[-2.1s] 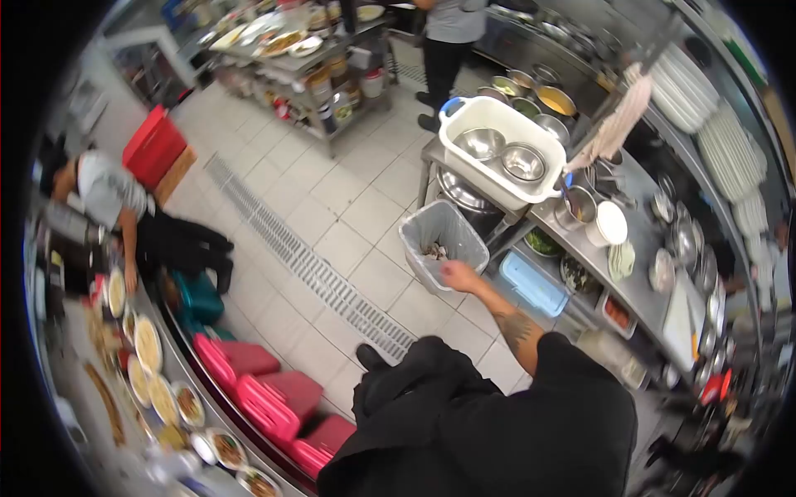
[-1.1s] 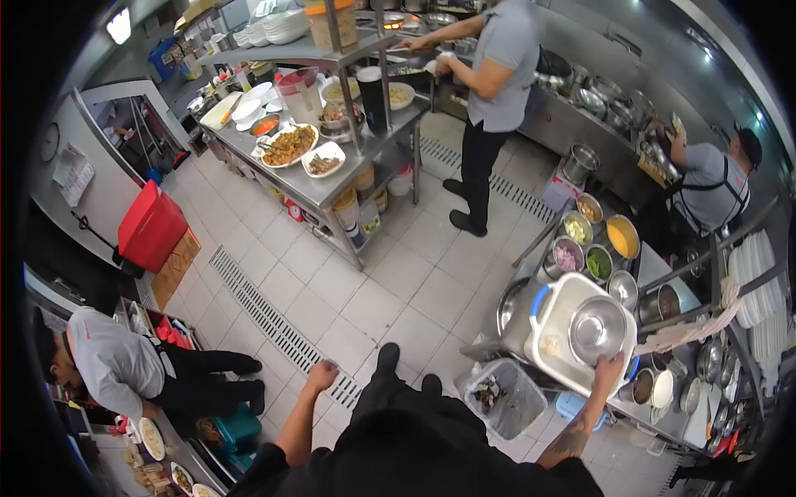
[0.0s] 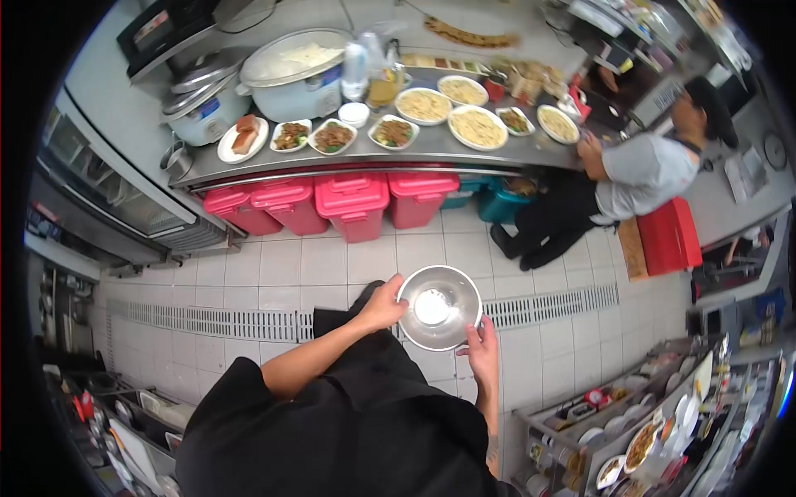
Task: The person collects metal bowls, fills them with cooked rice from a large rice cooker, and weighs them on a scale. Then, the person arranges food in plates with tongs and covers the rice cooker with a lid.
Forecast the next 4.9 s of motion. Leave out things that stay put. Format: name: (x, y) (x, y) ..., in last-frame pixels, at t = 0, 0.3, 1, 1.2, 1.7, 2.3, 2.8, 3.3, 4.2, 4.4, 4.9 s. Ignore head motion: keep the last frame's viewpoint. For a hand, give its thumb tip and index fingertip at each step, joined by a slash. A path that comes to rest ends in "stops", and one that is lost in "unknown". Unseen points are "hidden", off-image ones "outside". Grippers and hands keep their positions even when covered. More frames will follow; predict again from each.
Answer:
steel mixing bowl: (438, 307) (381, 252) (315, 388) (292, 399) (270, 341) (199, 190) (172, 159) (248, 50) stops
steel mixing bowl: (439, 309) (390, 247) (303, 403) (272, 437) outside hidden hidden hidden hidden hidden hidden
white plastic rice paddle: hidden hidden hidden hidden hidden hidden (312, 59) (311, 70) (304, 66) (271, 81) hidden
left hand: (405, 298)/(409, 282) (360, 235)/(373, 230) (314, 362)/(323, 373) (284, 399)/(293, 411) (256, 314)/(256, 316) (180, 187)/(181, 190) (158, 168)/(161, 167) (232, 59)/(236, 62) stops
right hand: (470, 324)/(476, 314) (433, 253)/(429, 259) (295, 440)/(297, 429) (270, 456)/(274, 455) outside (223, 96)/(225, 95) (310, 52)/(319, 49) (317, 71)/(320, 72) (304, 63)/(307, 63) (280, 73)/(283, 73) (285, 52)/(286, 51)

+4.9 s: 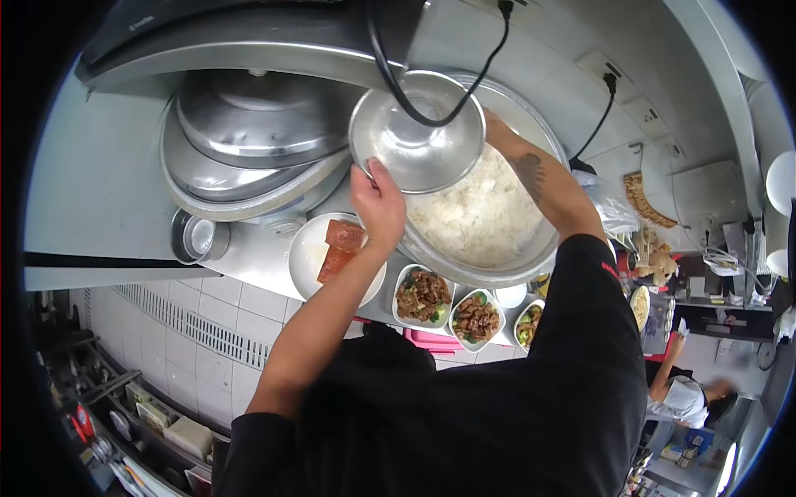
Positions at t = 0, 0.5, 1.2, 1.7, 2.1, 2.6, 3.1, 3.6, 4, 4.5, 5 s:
steel mixing bowl: (417, 132) (415, 130) (454, 179) (460, 182) (453, 180) (457, 181) (463, 188) (467, 192) (461, 187) (427, 159) (441, 165)
left hand: (378, 157)/(384, 162) (375, 155)/(380, 167) (402, 187)/(405, 191) (405, 188)/(407, 187) (404, 185)/(405, 199) (407, 186)/(408, 195) (410, 186)/(411, 182) (416, 191)/(415, 187) (410, 189)/(411, 190) (385, 181)/(393, 185) (395, 177)/(397, 188)
right hand: (454, 115)/(451, 106) (428, 160)/(421, 151) (523, 230)/(528, 226) (501, 244)/(500, 249) (466, 244)/(469, 243) (461, 252)/(454, 243) (471, 245)/(475, 255) (457, 237)/(460, 244) (449, 227)/(452, 232) (523, 144)/(522, 137) (455, 141)/(450, 134)

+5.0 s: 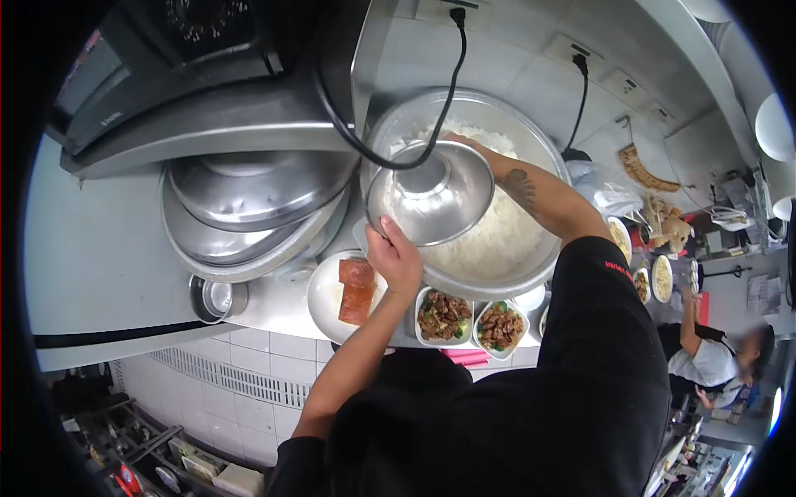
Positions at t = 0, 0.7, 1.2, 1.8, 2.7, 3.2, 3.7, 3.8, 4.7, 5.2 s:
steel mixing bowl: (429, 193) (420, 194) (324, 353) (360, 222) (479, 214) (412, 191) (413, 188) (419, 194) outside outside
left hand: (387, 215)/(392, 224) (376, 221)/(383, 227) (303, 374)/(307, 367) (348, 273)/(352, 266) (440, 218)/(438, 215) (388, 227)/(387, 235) (390, 220)/(388, 213) (400, 219)/(402, 211) outside outside
right hand: (440, 162)/(435, 156) (457, 212)/(453, 195) (481, 203)/(478, 188) (439, 199)/(445, 187) (517, 190)/(503, 168) (425, 182)/(421, 164) (456, 243)/(454, 235) (483, 237)/(475, 229) (313, 485)/(298, 475) outside

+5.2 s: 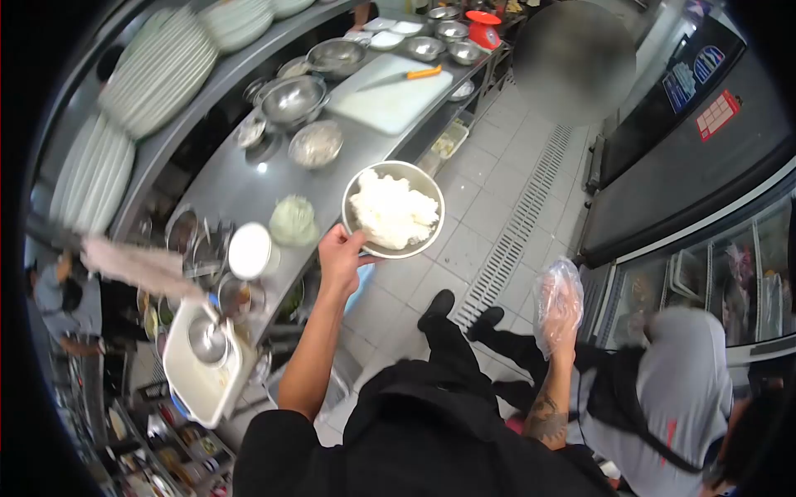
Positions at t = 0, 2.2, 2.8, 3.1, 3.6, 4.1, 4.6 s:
steel mixing bowl: (393, 209) (548, 73) (515, 430) (519, 493) outside outside outside
left hand: (365, 230)/(359, 236) (528, 85)/(534, 92) (525, 408)/(527, 415) (528, 478)/(531, 480) outside outside outside
right hand: (551, 288)/(553, 273) (486, 320)/(482, 316) outside outside outside outside outside

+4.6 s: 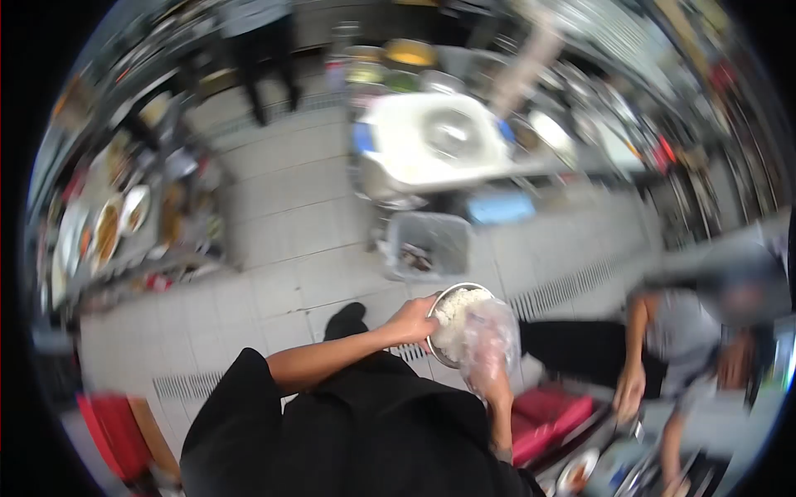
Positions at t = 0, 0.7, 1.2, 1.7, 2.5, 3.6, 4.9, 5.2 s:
steel mixing bowl: (463, 323) (249, 156) (376, 28) (460, 46) hidden hidden hidden hidden
steel mixing bowl: (450, 133) (450, 133) (451, 130) (476, 141) (397, 331) outside outside outside
steel mixing bowl: hidden hidden hidden (448, 106) (449, 138) hidden outside outside
left hand: (437, 318)/(452, 296) (229, 169)/(234, 161) (358, 31)/(366, 27) (449, 46)/(452, 51) (458, 121)/(460, 117) (552, 292)/(550, 283) outside outside
right hand: (474, 343)/(479, 318) (413, 147)/(420, 147) (420, 126)/(432, 122) (448, 134)/(454, 137) (367, 346)/(375, 351) outside outside outside

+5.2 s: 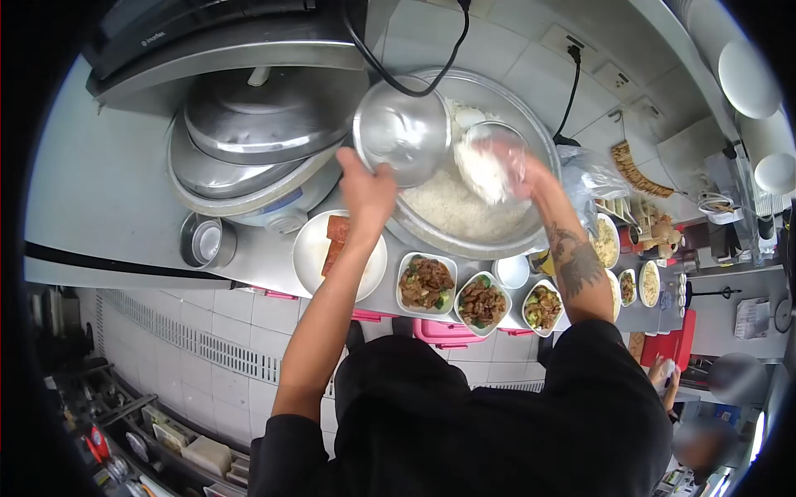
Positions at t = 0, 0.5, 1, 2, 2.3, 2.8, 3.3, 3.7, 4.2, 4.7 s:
steel mixing bowl: (495, 140) (495, 140) (495, 140) (489, 162) (488, 166) (462, 144) (462, 144) hidden hidden hidden
steel mixing bowl: (402, 130) (392, 115) (389, 115) (450, 177) (364, 242) (402, 158) (405, 151) (407, 152) (405, 151) (414, 152)
white plastic rice paddle: (469, 118) (469, 118) (469, 118) (469, 118) (469, 118) (474, 125) (487, 151) hidden hidden hidden
left hand: (384, 158)/(371, 151) (383, 149)/(364, 132) (374, 148)/(353, 132) (428, 200)/(420, 170) (334, 284)/(327, 247) (393, 198)/(370, 173) (402, 195)/(363, 175) (398, 196)/(360, 175) (395, 194)/(355, 179) (399, 196)/(361, 176)
right hand: (482, 138)/(465, 146) (439, 169)/(437, 156) (402, 200)/(396, 189) (507, 158)/(493, 136) (510, 156)/(518, 148) (477, 133)/(476, 114) (506, 148)/(507, 140) (479, 122)/(475, 112) (494, 177)/(499, 171) (434, 213)/(429, 198)

